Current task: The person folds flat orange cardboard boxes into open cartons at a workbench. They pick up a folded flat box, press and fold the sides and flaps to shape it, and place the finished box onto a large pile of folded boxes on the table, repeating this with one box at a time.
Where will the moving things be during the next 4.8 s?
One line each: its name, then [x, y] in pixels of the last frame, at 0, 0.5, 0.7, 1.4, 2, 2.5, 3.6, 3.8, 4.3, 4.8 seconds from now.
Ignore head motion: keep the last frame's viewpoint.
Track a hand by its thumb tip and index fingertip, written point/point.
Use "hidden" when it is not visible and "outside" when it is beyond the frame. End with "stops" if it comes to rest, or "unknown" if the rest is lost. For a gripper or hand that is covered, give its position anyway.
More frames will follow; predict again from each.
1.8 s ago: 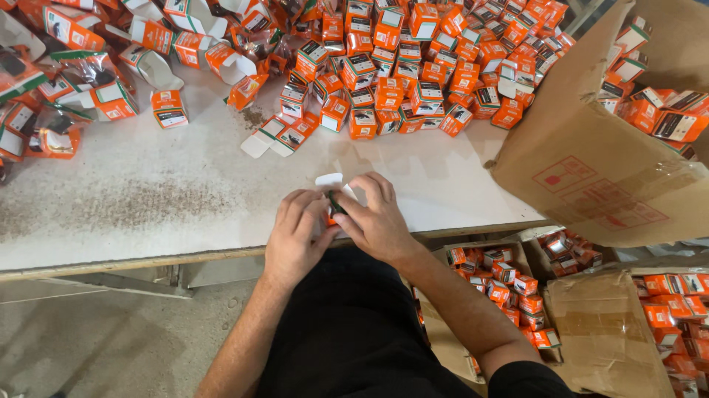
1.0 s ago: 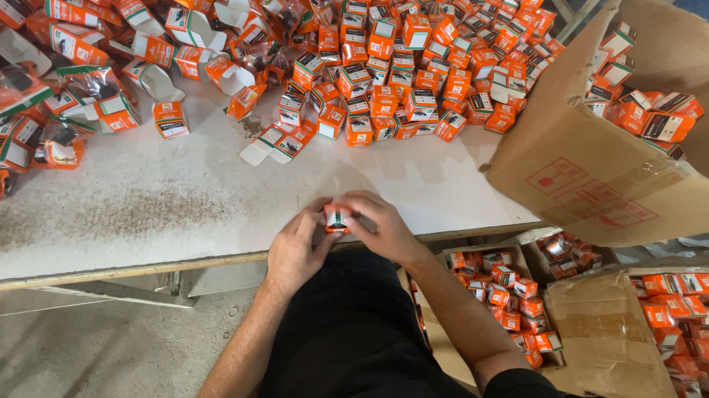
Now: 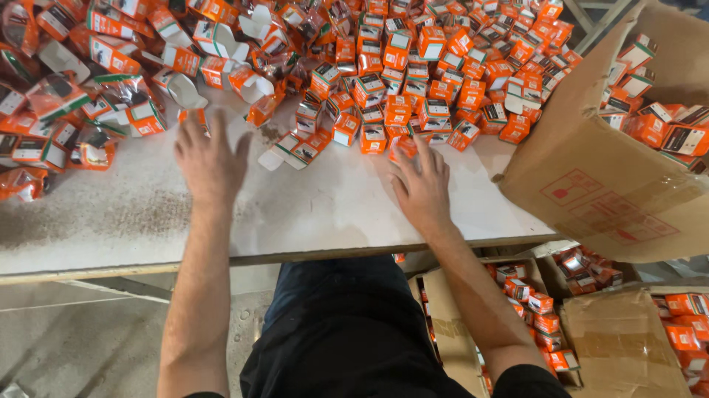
small orange carton: [403, 149] [437, 153] stops
small orange carton: [194, 122] [251, 202] [246, 200] [315, 207] [352, 222] [352, 228] [353, 215] [355, 213] [354, 220] [357, 219]
orange and clear plastic parts packet: [263, 109] [259, 113] [282, 131] [363, 194] [380, 204] [363, 201] [355, 209] [361, 211] [349, 226] [357, 223]
left hand: [249, 136]/[221, 109] [260, 219]/[231, 180] [267, 212]/[230, 184] [337, 227]/[308, 194] [333, 236]/[337, 223] [338, 247]/[344, 235] [359, 234]/[352, 198] [356, 237]/[353, 206] [351, 243]/[346, 210] [358, 243]/[352, 223]
right hand: [390, 178]/[395, 151] [290, 131]/[266, 108] [271, 112]/[263, 103] [366, 200]/[360, 187] [368, 203]/[374, 193] [361, 206]/[363, 199] [368, 231]/[355, 210] [364, 222]/[368, 195] [353, 247]/[352, 211] [373, 239]/[380, 213]

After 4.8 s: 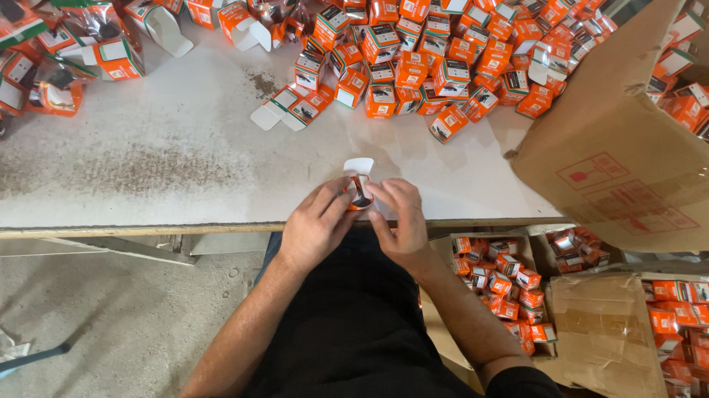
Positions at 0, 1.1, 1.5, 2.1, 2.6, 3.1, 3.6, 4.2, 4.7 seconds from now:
small orange carton: [358, 190] [356, 195] [423, 122] stops
small orange carton: [241, 25] [241, 25] [241, 25] [241, 25] [241, 25] [200, 57] [284, 76] [343, 184] [344, 185]
orange and clear plastic parts packet: hidden hidden hidden [267, 116] [341, 194] [351, 195] [360, 197] [376, 189] [389, 182]
flat unfolded orange carton: [292, 106] [292, 106] [292, 106] [308, 138] [307, 132] stops
left hand: [356, 214]/[352, 193] [354, 220]/[355, 200] [297, 53]/outside [271, 129]/[270, 103] [331, 197]/[337, 186] [182, 56]/[214, 27] [270, 77]/[258, 74] [347, 208]/[325, 188] [348, 203]/[340, 161]
right hand: [372, 211]/[382, 184] [366, 214]/[361, 201] [371, 195]/[370, 173] [329, 204]/[321, 184] [335, 198]/[327, 163] [362, 194]/[343, 178] [340, 196]/[344, 172] [359, 178]/[361, 171] [372, 200]/[402, 169]

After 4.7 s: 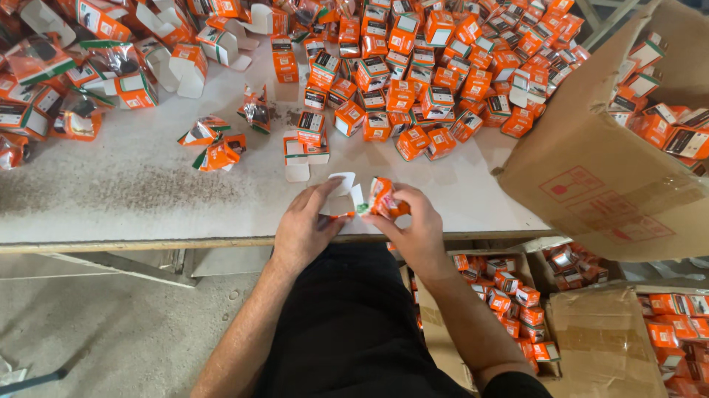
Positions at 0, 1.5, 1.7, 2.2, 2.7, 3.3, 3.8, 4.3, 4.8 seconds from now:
small orange carton: [340, 202] [344, 202] [343, 203] [344, 209] [344, 214] [344, 211] [391, 143] stops
small orange carton: [188, 69] [188, 69] [188, 69] [188, 69] [188, 69] [188, 69] [188, 69] [188, 60] [332, 184]
orange and clear plastic parts packet: [383, 199] [348, 204] [348, 203] [342, 208] hidden hidden hidden hidden hidden
orange and clear plastic parts packet: [220, 154] [220, 154] [220, 154] [220, 154] [220, 154] [220, 154] [252, 157] [322, 226] [370, 197]
left hand: [345, 220]/[336, 180] [345, 226]/[342, 203] [346, 223]/[342, 207] [345, 232]/[336, 215] [341, 231]/[330, 205] [342, 231]/[338, 221] [254, 163]/[248, 154] [223, 77]/[211, 58] [318, 200]/[329, 189]
right hand: [367, 216]/[395, 186] [376, 208]/[380, 185] [367, 217]/[373, 186] [355, 215]/[366, 178] [358, 222]/[344, 206] [352, 231]/[344, 211] [335, 189]/[337, 158] [313, 236]/[321, 219] [350, 196]/[360, 169]

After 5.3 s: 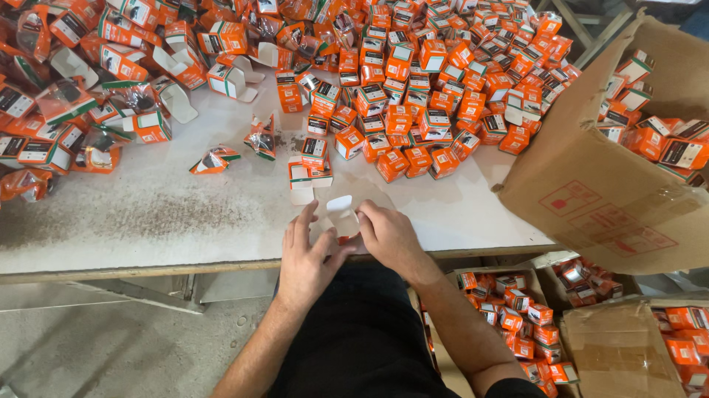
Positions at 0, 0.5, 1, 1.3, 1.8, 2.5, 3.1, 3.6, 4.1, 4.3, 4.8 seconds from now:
small orange carton: [342, 222] [345, 219] [347, 220] [348, 220] [348, 219] [352, 224] [352, 228] [374, 173] [366, 169] stops
orange and clear plastic parts packet: [378, 216] [383, 215] [348, 218] [348, 222] [350, 218] hidden hidden hidden hidden hidden hidden
orange and clear plastic parts packet: [260, 138] [260, 138] [260, 138] [260, 138] [260, 138] [260, 138] [260, 138] [260, 138] [329, 204] hidden hidden
left hand: [346, 249]/[330, 236] [345, 242]/[340, 202] [349, 245]/[341, 204] [350, 243]/[344, 211] [349, 242]/[348, 219] [350, 242]/[339, 225] [352, 245]/[339, 217] [314, 193]/[310, 163] [327, 202]/[321, 194] [302, 205]/[310, 195] [311, 98]/[303, 83]
right hand: [359, 213]/[359, 211] [382, 231]/[400, 205] [355, 225]/[352, 212] [359, 225]/[360, 210] [356, 233]/[357, 211] [360, 226]/[362, 199] [355, 234]/[351, 221] [379, 192]/[370, 171] [332, 229]/[334, 186] [326, 238]/[327, 200] [360, 237]/[354, 223]

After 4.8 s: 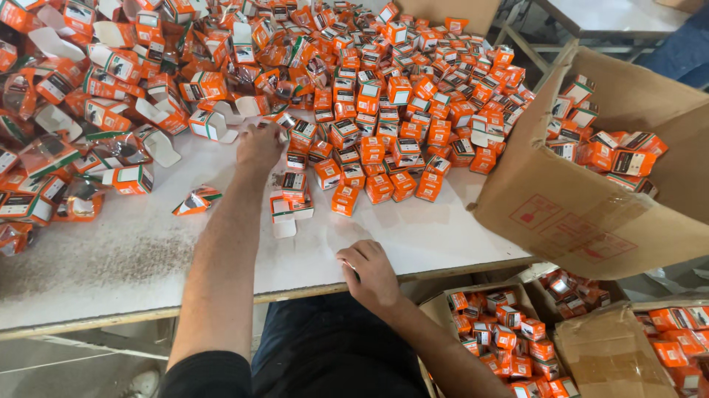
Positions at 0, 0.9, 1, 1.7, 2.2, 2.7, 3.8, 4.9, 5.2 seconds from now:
small orange carton: [274, 132] [322, 252] [321, 253] [328, 245] [328, 252] [330, 248] [335, 255] [342, 228] [354, 213]
orange and clear plastic parts packet: hidden [350, 246] [348, 246] [335, 245] [331, 255] [332, 254] hidden hidden hidden
orange and clear plastic parts packet: [197, 201] [197, 201] [197, 201] [197, 201] [197, 201] [197, 201] [197, 201] [197, 201] [226, 205]
left hand: [290, 136]/[282, 122] [319, 280]/[308, 266] [331, 277]/[314, 258] [333, 272]/[325, 232] [336, 273]/[326, 235] [335, 273]/[325, 243] [334, 273]/[320, 254] [302, 261]/[303, 231] [239, 217]/[238, 196]
right hand: [346, 265]/[339, 252] [338, 241]/[337, 235] [333, 246]/[336, 236] [340, 262]/[324, 245] [336, 244]/[336, 233] [334, 267]/[333, 242] [346, 269]/[336, 247] [359, 239]/[349, 216] [336, 244]/[334, 216]

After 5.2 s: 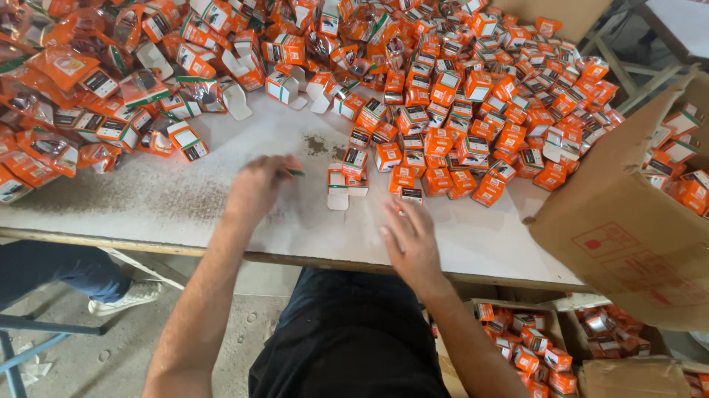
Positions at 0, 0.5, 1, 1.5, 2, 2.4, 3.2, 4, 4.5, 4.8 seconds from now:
small orange carton: [187, 140] [187, 133] [356, 238] [374, 250] [373, 237] [368, 241] [374, 241] [370, 241] stops
orange and clear plastic parts packet: [286, 168] [333, 213] [387, 264] [404, 248] [401, 235] [383, 228] [379, 237] [374, 236] [376, 229] [379, 231]
left hand: [292, 182]/[295, 162] [209, 122]/[182, 104] [366, 249]/[353, 226] [352, 262]/[362, 250] [371, 257]/[366, 227] [370, 259]/[366, 218] [375, 261]/[372, 223] [370, 257]/[367, 222] [374, 254]/[362, 216] [373, 253]/[371, 213]
right hand: [380, 228]/[384, 200] [325, 245]/[319, 233] [360, 260]/[369, 240] [389, 239]/[393, 231] [395, 251]/[406, 226] [381, 252]/[394, 230] [379, 259]/[379, 231] [382, 249]/[378, 229] [386, 243]/[377, 220] [386, 249]/[370, 229]

